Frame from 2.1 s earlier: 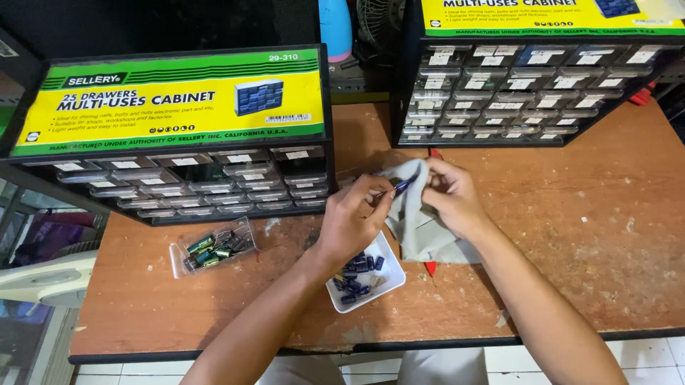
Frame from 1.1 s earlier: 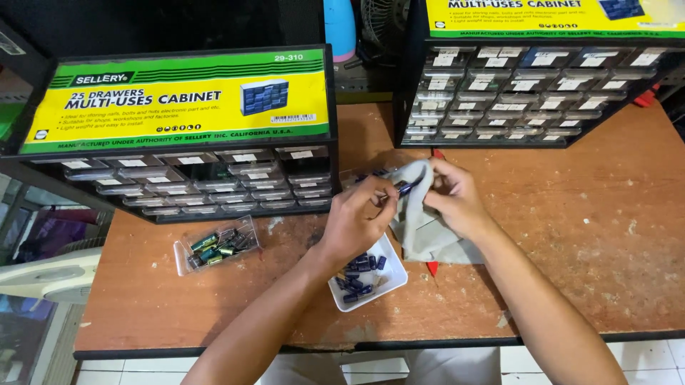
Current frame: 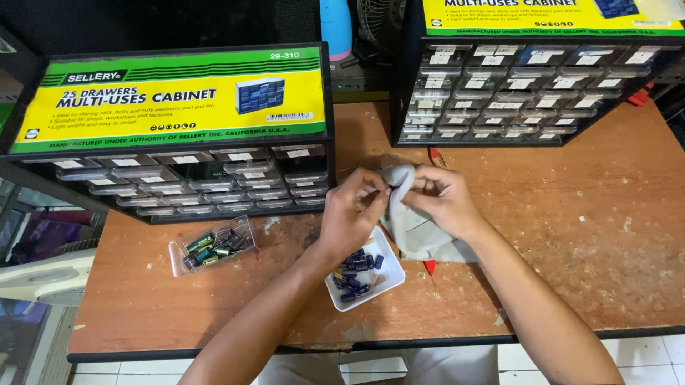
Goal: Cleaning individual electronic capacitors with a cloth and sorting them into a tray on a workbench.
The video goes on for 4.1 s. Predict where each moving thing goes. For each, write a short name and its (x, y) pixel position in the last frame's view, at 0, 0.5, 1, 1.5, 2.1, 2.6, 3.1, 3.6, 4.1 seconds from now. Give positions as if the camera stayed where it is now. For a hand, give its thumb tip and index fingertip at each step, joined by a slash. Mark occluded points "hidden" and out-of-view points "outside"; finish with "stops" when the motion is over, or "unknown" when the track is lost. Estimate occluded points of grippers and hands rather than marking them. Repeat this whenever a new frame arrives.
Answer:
blue capacitor: (389, 190) (398, 182) (400, 183) (393, 188) (396, 186) (399, 184) (409, 192) (405, 184) (394, 189)
right hand: (395, 197)/(396, 185) (406, 188)/(405, 174) (407, 187)/(410, 177) (402, 193)/(403, 180) (401, 196)/(400, 182) (408, 186)/(407, 175) (421, 192)/(410, 182) (412, 196)/(410, 173) (393, 203)/(393, 184)

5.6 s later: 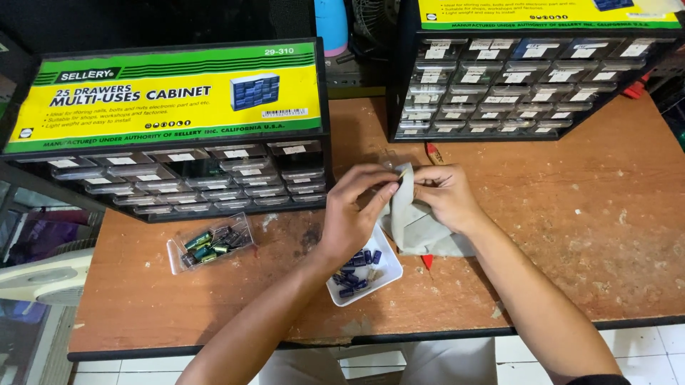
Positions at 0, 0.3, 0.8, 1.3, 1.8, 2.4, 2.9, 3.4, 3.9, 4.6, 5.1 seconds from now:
blue capacitor: (398, 182) (392, 181) (390, 180) (382, 180) (395, 182) (382, 177) (388, 177) (396, 180) (395, 180) (394, 180) (402, 192)
left hand: (394, 185)/(395, 174) (393, 184)/(395, 169) (391, 187)/(381, 180) (393, 185)/(378, 176) (389, 182)/(390, 173) (391, 183)/(390, 169) (395, 183)/(393, 173) (396, 186)/(393, 182) (390, 183)/(393, 174) (390, 184)/(391, 175) (397, 192)/(391, 179)
right hand: (395, 189)/(398, 185) (402, 181)/(401, 168) (396, 177)/(403, 186) (404, 175)/(403, 179) (403, 182)/(404, 176) (419, 170)/(419, 168) (393, 191)/(395, 171) (405, 178)/(402, 173) (395, 187)/(398, 180) (399, 181)/(394, 172) (412, 184)/(407, 181)

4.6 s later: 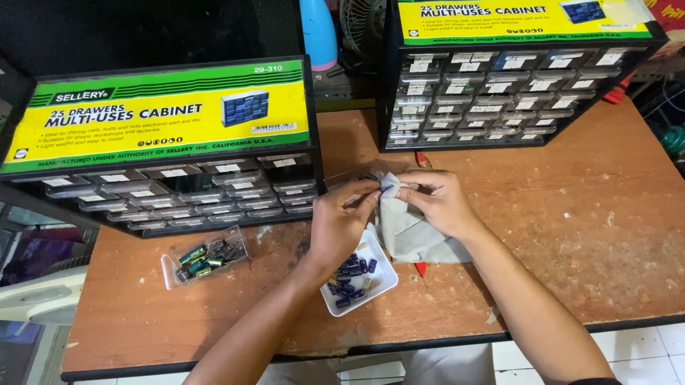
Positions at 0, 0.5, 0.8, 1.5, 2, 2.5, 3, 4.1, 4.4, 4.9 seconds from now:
grey cleaning cloth: (409, 224) (414, 228) (413, 229) (422, 224) (412, 241) (409, 232) (416, 231) (407, 228) (406, 225) (403, 223)
blue capacitor: (384, 189) (393, 201) (396, 202) (403, 205) (397, 203) (383, 172) hidden hidden hidden hidden
blue capacitor: hidden hidden hidden hidden hidden hidden hidden (387, 185) (390, 188) (400, 193)
left hand: (380, 194)/(381, 184) (387, 201)/(382, 189) (377, 198)/(377, 198) (391, 209)/(389, 212) (382, 204)/(381, 202) (375, 250)/(367, 253) (367, 270)/(366, 257) (388, 199)/(387, 172) (388, 199)/(384, 167) (392, 199)/(393, 191)
right hand: (389, 190)/(384, 181) (403, 192)/(398, 190) (388, 201)/(383, 188) (439, 198)/(438, 189) (400, 218)/(399, 201) (391, 185)/(387, 178) (413, 187)/(411, 181) (402, 205)/(409, 187) (406, 189)/(412, 175) (405, 196)/(407, 183)

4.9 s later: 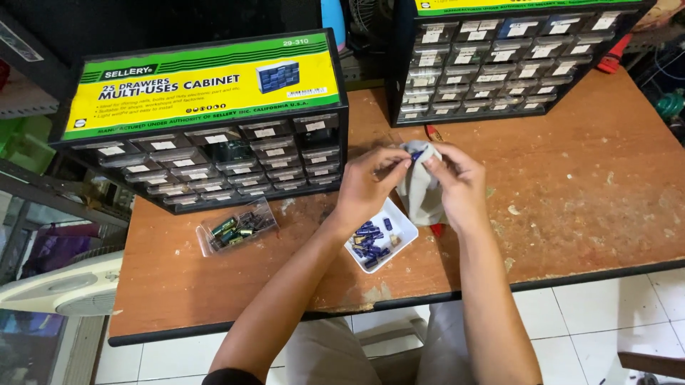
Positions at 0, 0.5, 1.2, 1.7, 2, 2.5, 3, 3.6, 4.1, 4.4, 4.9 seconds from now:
blue capacitor: (416, 156) (414, 167) (417, 173) (413, 178) (418, 176) (409, 178) hidden hidden hidden hidden hidden
left hand: (410, 163)/(410, 155) (409, 171)/(409, 163) (406, 173)/(413, 166) (407, 178)/(412, 170) (408, 178)/(411, 170) (407, 180)/(414, 172) (404, 165)/(405, 158) (406, 165)/(409, 159) (395, 154)/(396, 146) stops
right hand: (421, 159)/(423, 147) (418, 170)/(423, 160) (424, 173)/(424, 164) (423, 182)/(424, 171) (429, 175)/(431, 167) (413, 180)/(418, 169) (405, 161)/(412, 150) (407, 170)/(414, 157) (396, 152)/(398, 140) (402, 151)/(396, 141) (403, 146)/(398, 141)

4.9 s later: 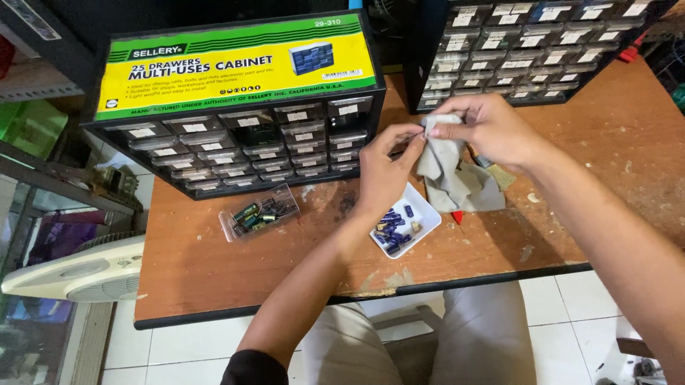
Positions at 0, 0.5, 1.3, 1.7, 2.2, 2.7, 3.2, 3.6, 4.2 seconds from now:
grey cleaning cloth: (451, 171) (452, 168) (452, 161) (452, 148) (446, 126) (431, 114) (430, 118) (427, 125) (436, 149)
blue capacitor: hidden hidden hidden (436, 90) (423, 29) (406, 19) (388, 9) hidden hidden
left hand: (424, 138)/(422, 129) (423, 132)/(425, 123) (423, 133)/(420, 124) (435, 101)/(436, 89) (416, 47)/(424, 29) (389, 17)/(393, 10) (379, 21)/(381, 14) (390, 37)/(392, 20) (399, 66)/(401, 56)
right hand: (430, 132)/(425, 126) (437, 129)/(430, 122) (427, 122)/(425, 109) (446, 90)/(438, 81) (437, 42)/(428, 21) (403, 8)/outside (398, 17)/(394, 2) (401, 29)/(395, 8) (414, 74)/(411, 48)

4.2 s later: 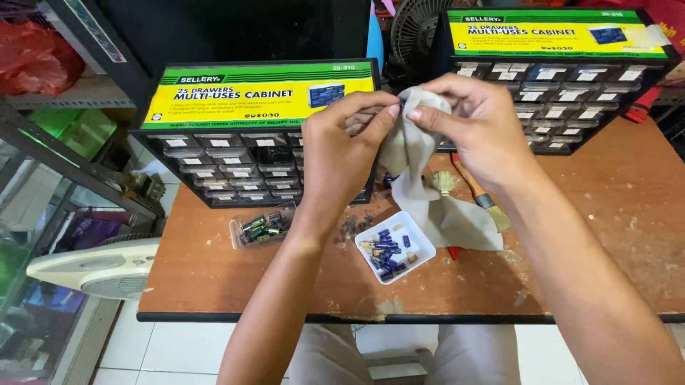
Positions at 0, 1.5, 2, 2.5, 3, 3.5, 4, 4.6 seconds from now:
grey cleaning cloth: (426, 185) (433, 194) (435, 195) (437, 192) (435, 193) (431, 193) (434, 196) (444, 195)
left hand: (395, 110)/(398, 103) (408, 139)/(413, 128) (414, 145)/(419, 134) (417, 150)/(420, 139) (413, 149)/(421, 141) (411, 139)/(406, 120) (417, 143)/(413, 124) (432, 142)/(432, 128)
right hand: (410, 118)/(408, 96) (418, 142)/(417, 126) (425, 149)/(425, 134) (441, 144)/(439, 135) (425, 143)/(427, 138) (423, 143)/(425, 129) (427, 144)/(428, 130) (443, 140)/(446, 129)

